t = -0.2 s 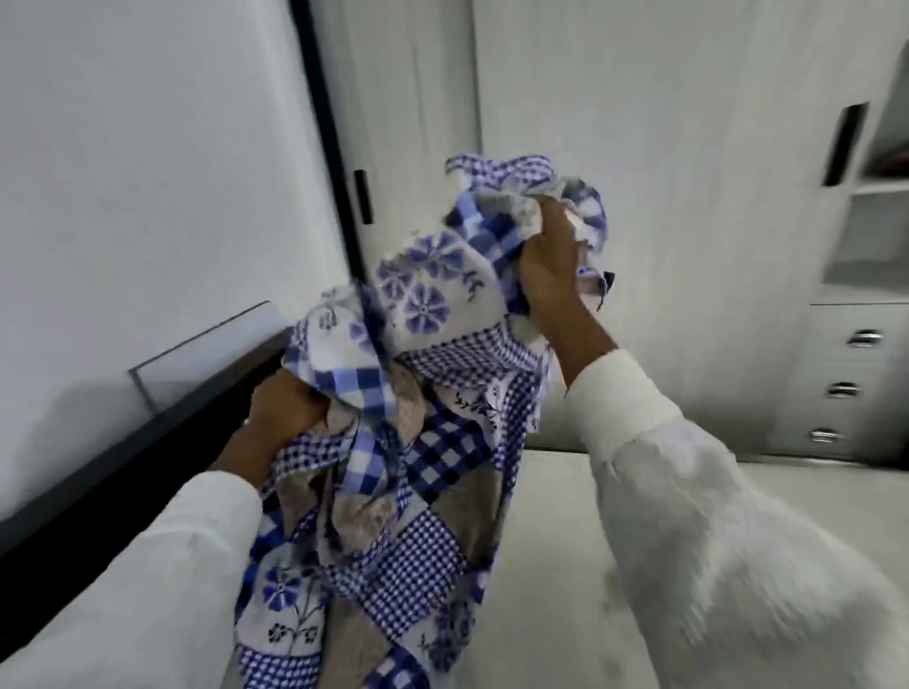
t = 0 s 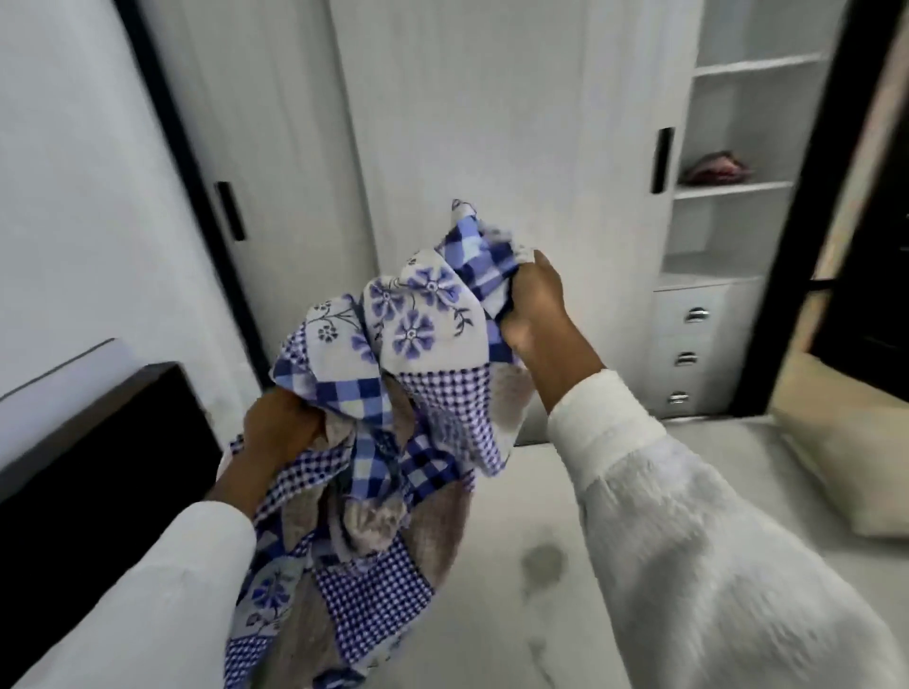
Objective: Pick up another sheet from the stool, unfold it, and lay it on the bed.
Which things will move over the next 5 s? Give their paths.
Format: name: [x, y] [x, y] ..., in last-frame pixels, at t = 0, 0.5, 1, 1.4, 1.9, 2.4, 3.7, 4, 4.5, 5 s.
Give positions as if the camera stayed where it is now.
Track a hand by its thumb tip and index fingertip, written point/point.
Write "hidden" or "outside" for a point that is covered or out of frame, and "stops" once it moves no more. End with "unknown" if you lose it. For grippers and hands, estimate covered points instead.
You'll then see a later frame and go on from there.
blue patchwork bedsheet: [384, 440] [745, 420] [813, 528] [610, 506] [378, 460] [350, 583] outside outside outside outside
left hand: [305, 412]/[302, 430] [610, 350]/[598, 351] [597, 340]/[642, 341] [467, 367]/[485, 364] [202, 423]/[249, 407] [271, 456]/[268, 446] outside outside outside outside
right hand: [512, 260]/[499, 250] outside [692, 406]/[680, 370] [551, 363]/[541, 365] [353, 293]/[357, 279] [209, 431]/[199, 405] outside outside outside outside

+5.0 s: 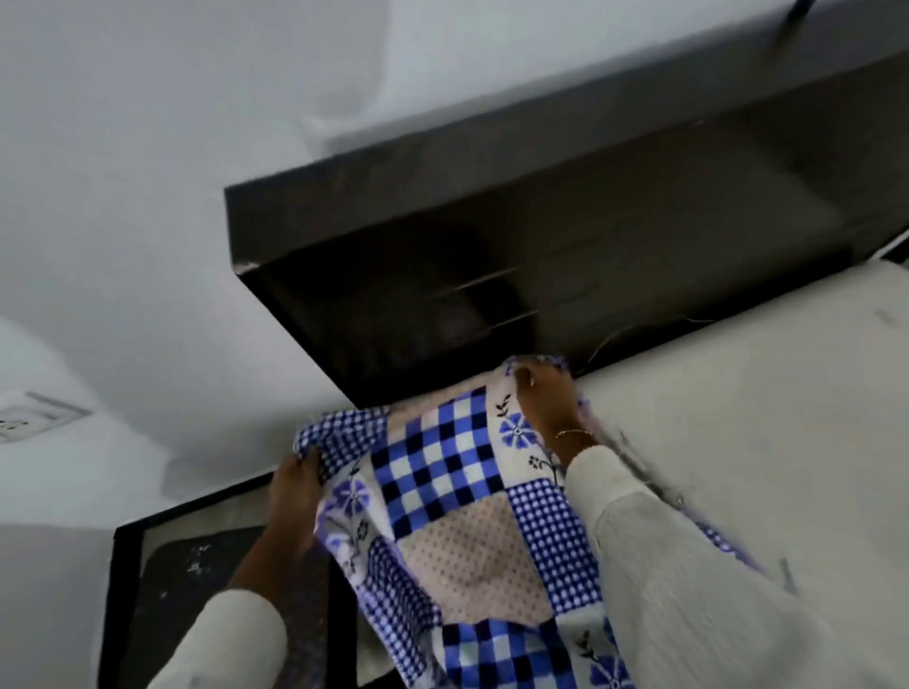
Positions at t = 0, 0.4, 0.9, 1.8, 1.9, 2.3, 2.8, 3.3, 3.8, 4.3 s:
blue patchwork bedsheet: [476, 540] [520, 550] [648, 662] outside outside [908, 509] outside outside outside hidden
left hand: [319, 446]/[330, 460] [387, 462]/[392, 458] [621, 526]/[619, 477] [799, 331]/[792, 320] [771, 299]/[760, 288] [766, 289]/[751, 277] [865, 354]/[850, 340] outside outside unknown
right hand: [516, 366]/[509, 380] [546, 406]/[550, 380] [728, 549]/[717, 545] outside outside outside outside outside outside unknown

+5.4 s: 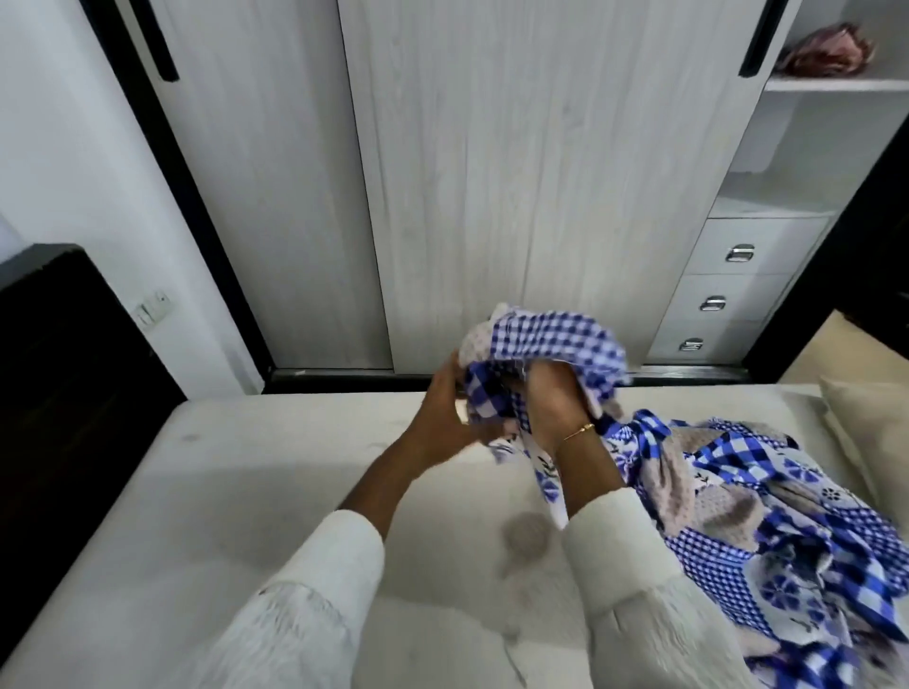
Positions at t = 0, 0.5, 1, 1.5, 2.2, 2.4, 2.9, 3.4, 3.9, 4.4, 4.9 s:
blue patchwork bedsheet: [717, 511] [664, 490] [277, 507] [197, 508] [231, 583] [247, 621] outside outside [40, 606] outside outside
left hand: [506, 423]/[474, 358] [223, 353]/[225, 320] outside [22, 258]/[85, 270] [160, 410]/[193, 407] outside/[17, 459] outside outside outside unknown
right hand: [513, 340]/[506, 330] [449, 362]/[430, 372] [2, 156]/[8, 192] unknown

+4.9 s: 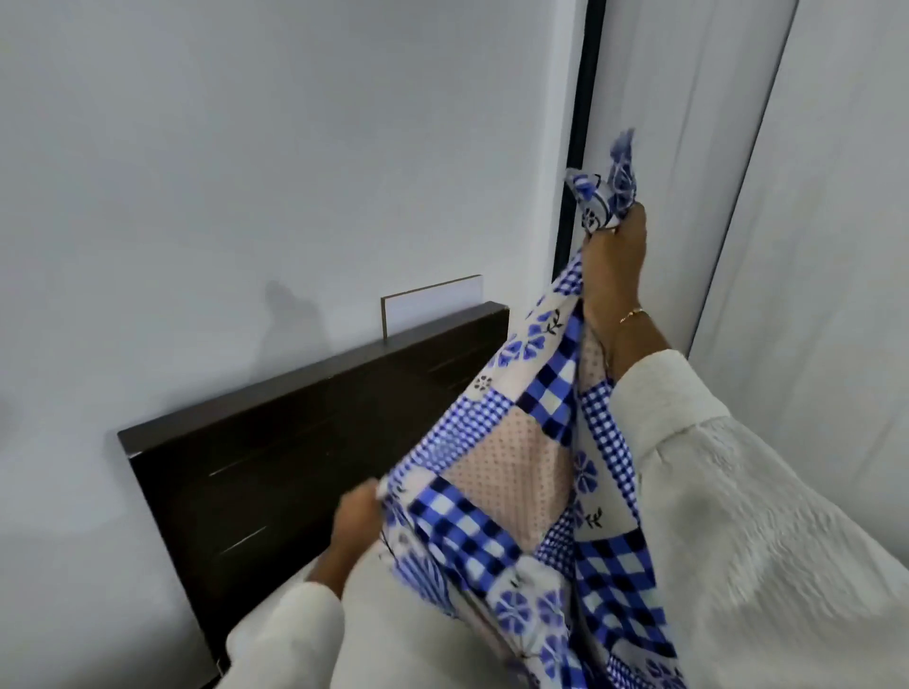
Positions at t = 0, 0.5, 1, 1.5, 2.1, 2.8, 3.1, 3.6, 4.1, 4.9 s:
blue patchwork bedsheet: [533, 497] [433, 501] [436, 570] [346, 578] [366, 587] [434, 503] [479, 467] [505, 505] [504, 487] [513, 490]
left hand: [388, 491]/[391, 505] [278, 270]/[281, 281] [248, 544]/[239, 553] [72, 529]/[84, 552] [245, 582]/[230, 597] [413, 505]/[409, 513] [459, 506]/[463, 489] [475, 487]/[469, 486] [473, 496]/[476, 458] [469, 477]/[466, 465]
right hand: [600, 234]/[600, 208] [424, 407]/[433, 401] [536, 345]/[521, 332] [480, 360]/[462, 350] [444, 442]/[444, 437] [443, 430]/[448, 402] [487, 394]/[487, 371] [529, 465]/[532, 459] [502, 437]/[513, 422] [470, 445]/[473, 449]

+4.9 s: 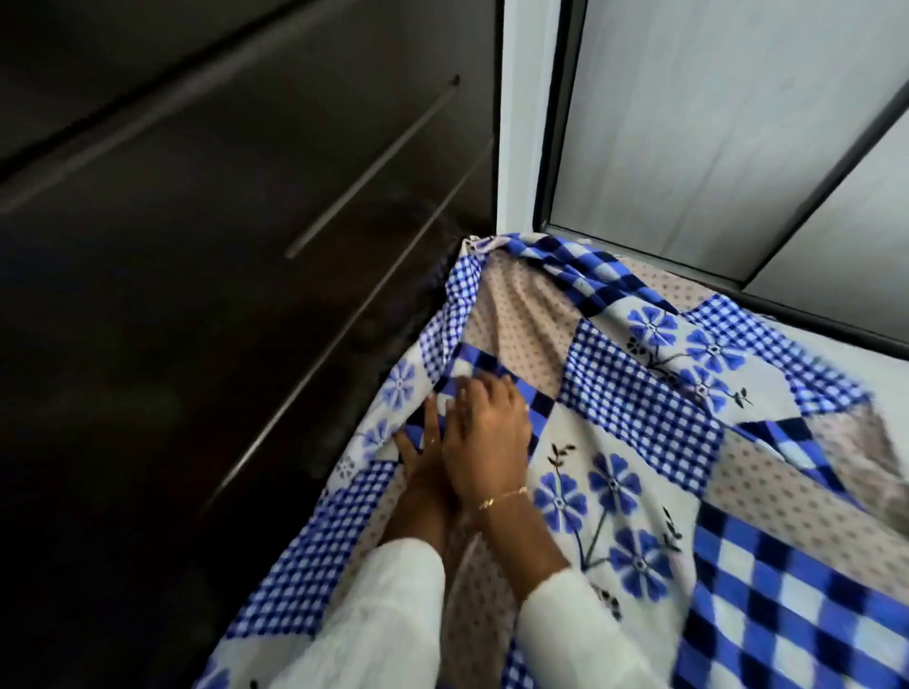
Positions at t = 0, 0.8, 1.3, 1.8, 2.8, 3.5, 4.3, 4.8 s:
blue patchwork bedsheet: [604, 490] outside outside outside hidden hidden hidden hidden
left hand: [461, 442]/[447, 406] outside outside outside unknown
right hand: [453, 401]/[461, 389] outside outside outside unknown

